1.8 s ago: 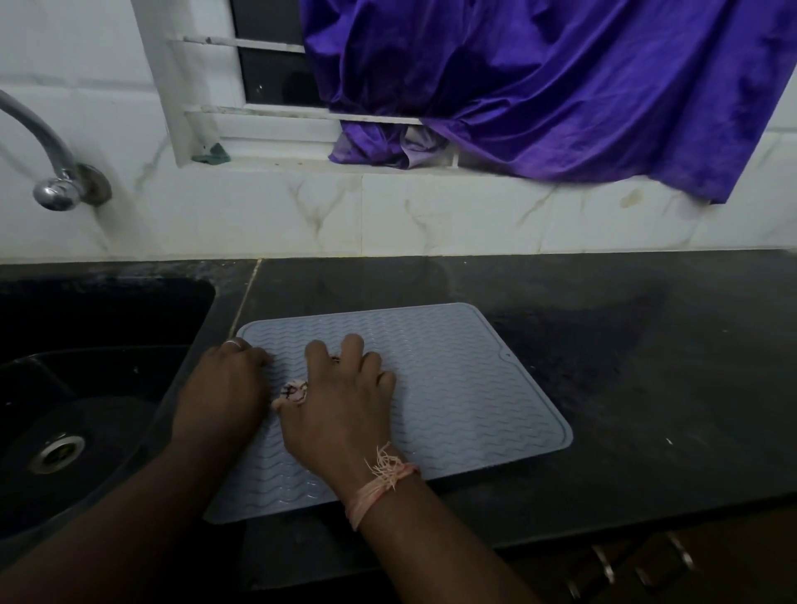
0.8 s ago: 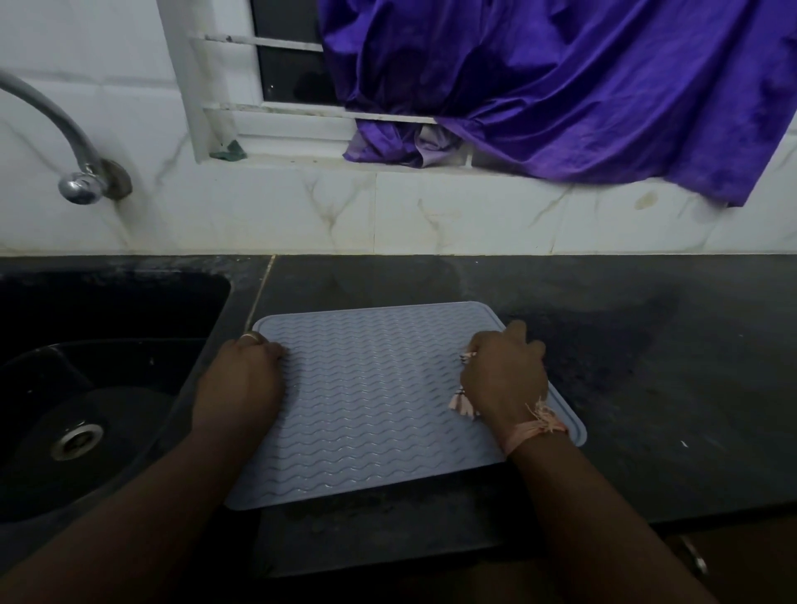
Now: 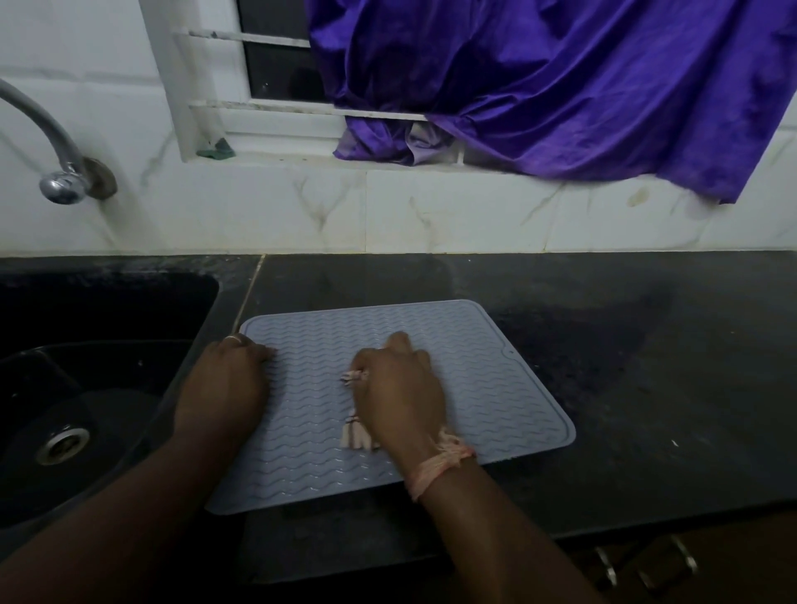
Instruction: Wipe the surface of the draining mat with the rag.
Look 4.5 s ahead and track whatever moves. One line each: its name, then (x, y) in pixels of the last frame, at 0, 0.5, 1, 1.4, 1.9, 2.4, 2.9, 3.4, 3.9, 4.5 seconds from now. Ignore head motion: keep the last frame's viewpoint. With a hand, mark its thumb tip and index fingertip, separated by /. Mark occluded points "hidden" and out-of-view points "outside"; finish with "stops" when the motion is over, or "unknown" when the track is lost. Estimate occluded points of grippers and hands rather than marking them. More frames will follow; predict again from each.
checkered cloth rag: (357, 413) (480, 385) (299, 403) (431, 408) (420, 385) (303, 427) (471, 393) (324, 429) (381, 431) (435, 407)
right hand: (369, 376)/(355, 370) (494, 351)/(490, 347) (302, 393)/(300, 386) (435, 368)/(426, 361) (419, 340)/(416, 334) (312, 389)/(306, 387) (474, 360)/(466, 356) (328, 376)/(330, 364) (386, 385)/(379, 384) (440, 359)/(437, 353)

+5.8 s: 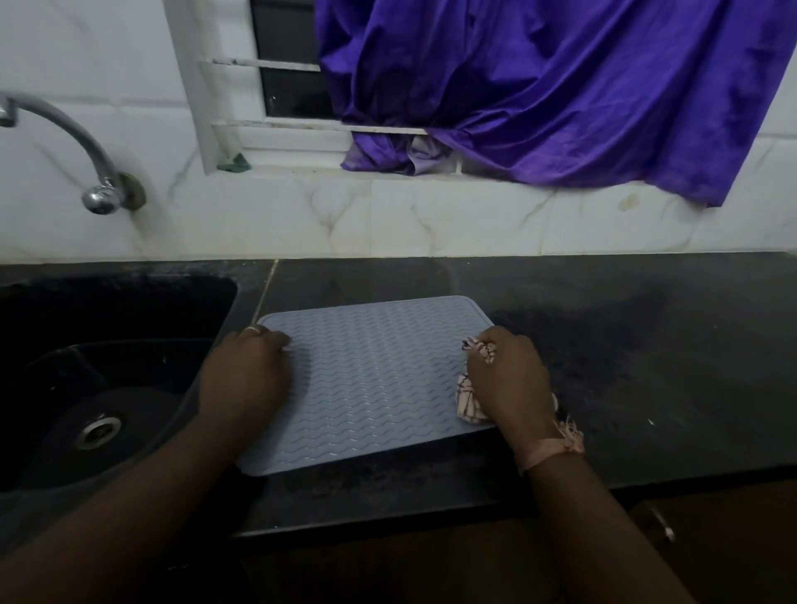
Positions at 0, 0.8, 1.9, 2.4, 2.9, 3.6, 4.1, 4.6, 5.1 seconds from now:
checkered cloth rag: (472, 384) (250, 401) (297, 422) (464, 390) (454, 383) (437, 393) (438, 387) (281, 384) (255, 404)
left hand: (274, 355)/(284, 344) (241, 435)/(247, 431) (275, 437)/(285, 437) (280, 433)/(285, 427) (271, 439)/(290, 429) (275, 422)/(280, 426) (266, 420)/(274, 416) (252, 372)/(265, 348) (250, 374)/(256, 373)
right hand: (476, 346)/(478, 345) (265, 396)/(258, 388) (305, 414)/(306, 393) (471, 361)/(468, 352) (467, 350)/(462, 340) (443, 360)/(439, 358) (441, 355)/(439, 350) (274, 378)/(261, 351) (272, 406)/(239, 402)

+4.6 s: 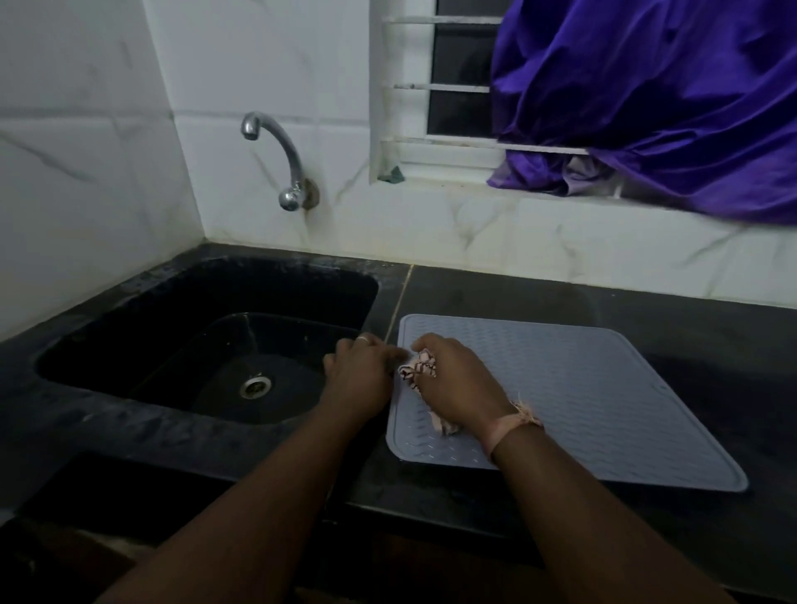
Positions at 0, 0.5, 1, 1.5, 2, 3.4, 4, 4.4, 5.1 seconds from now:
checkered cloth rag: (423, 384) (406, 396) (405, 400) (446, 418) (455, 454) (423, 354) (461, 318) (423, 312) (431, 317)
left hand: (398, 366)/(409, 347) (392, 368)/(396, 368) (397, 371)/(398, 370) (387, 367)/(407, 350) (389, 366)/(409, 347) (398, 358)/(397, 341) (399, 358)/(394, 335) (418, 331)/(410, 314) (415, 322)/(411, 310)
right hand: (419, 376)/(410, 349) (419, 402)/(395, 391) (399, 400)/(384, 375) (425, 396)/(408, 379) (426, 446)/(401, 434) (403, 346)/(399, 333) (456, 295)/(456, 285) (428, 320)/(414, 302) (436, 321)/(430, 305)

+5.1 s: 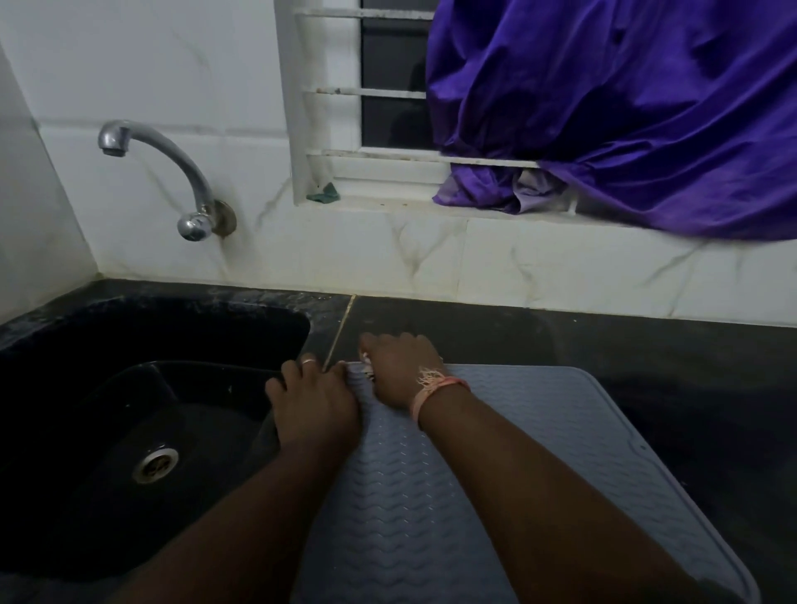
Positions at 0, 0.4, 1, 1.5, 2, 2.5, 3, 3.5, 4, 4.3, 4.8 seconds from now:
checkered cloth rag: (369, 369) (465, 372) (431, 365) (530, 373) (528, 374) (582, 398) (583, 390) (616, 423) (628, 406) (598, 393) (664, 465)
left hand: (345, 381)/(342, 363) (338, 382)/(339, 366) (341, 381)/(341, 361) (357, 376)/(349, 375) (538, 402)/(523, 366) (537, 390)/(516, 363) (543, 394)/(525, 358) (542, 392)/(525, 359) (596, 406)/(579, 371) (594, 397)/(575, 368) (593, 401)/(570, 364)
right hand: (375, 374)/(367, 354) (471, 371)/(464, 356) (438, 367)/(428, 358) (539, 385)/(531, 373) (530, 369)/(531, 367) (597, 381)/(590, 366) (583, 377)/(575, 362) (619, 415)/(610, 406) (619, 377)/(611, 371) (592, 381)/(590, 378) (638, 442)/(630, 433)

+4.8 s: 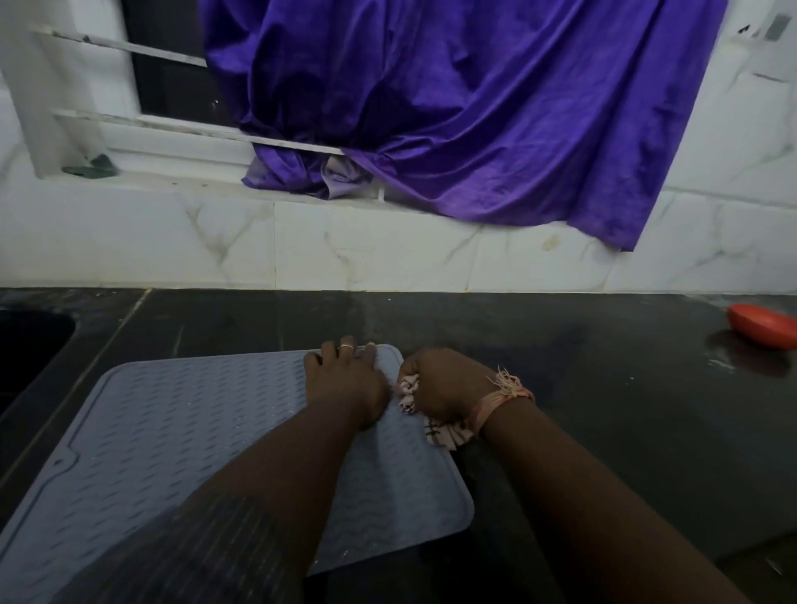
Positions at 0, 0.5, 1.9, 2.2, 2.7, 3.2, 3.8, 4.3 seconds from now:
checkered cloth rag: (426, 413) (434, 423) (449, 474) (485, 526) (486, 564) (450, 584) outside outside
left hand: (382, 369)/(368, 339) (405, 392)/(405, 387) (403, 457)/(403, 415) (400, 464)/(408, 411) (399, 436)/(407, 406) (231, 586)/(227, 543) (160, 593)/(180, 552) outside
right hand: (407, 398)/(404, 391) (421, 401)/(419, 397) (423, 444)/(428, 452) (453, 474)/(457, 476) (462, 514)/(453, 502) (435, 512)/(451, 500) (324, 553)/(343, 540) outside/(187, 602)

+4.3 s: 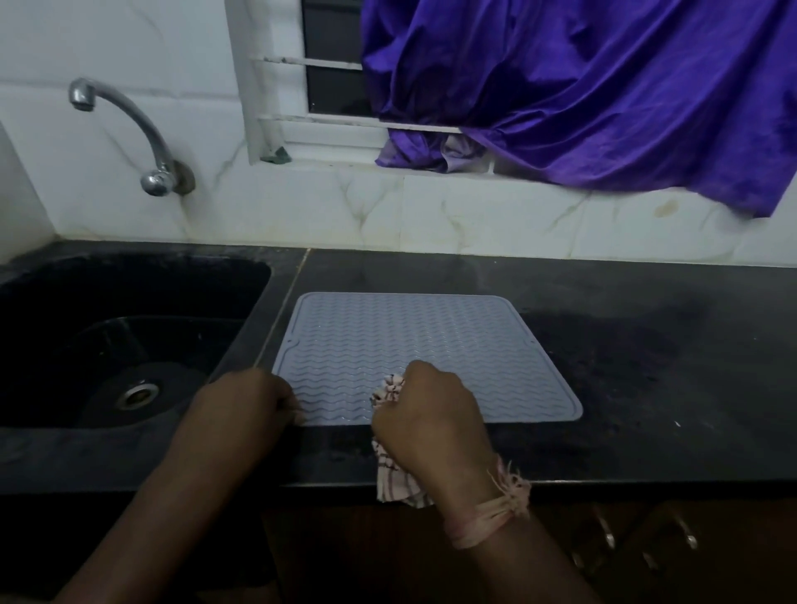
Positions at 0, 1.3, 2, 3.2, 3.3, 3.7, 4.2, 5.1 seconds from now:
checkered cloth rag: (394, 448) (261, 433) (463, 435) (315, 430) (315, 419) (303, 382) (310, 373) (413, 349)
left hand: (299, 409)/(294, 411) (244, 417)/(251, 422) (273, 422)/(280, 413) (251, 406)/(264, 402) (253, 405)/(261, 398) (255, 392)/(255, 379) (262, 393)/(281, 356) (290, 348)/(289, 350)
right hand: (389, 395)/(402, 394) (266, 412)/(264, 391) (448, 385)/(453, 387) (293, 409)/(277, 395) (291, 394)/(276, 382) (279, 357)/(272, 351) (308, 347)/(305, 342) (423, 339)/(432, 294)

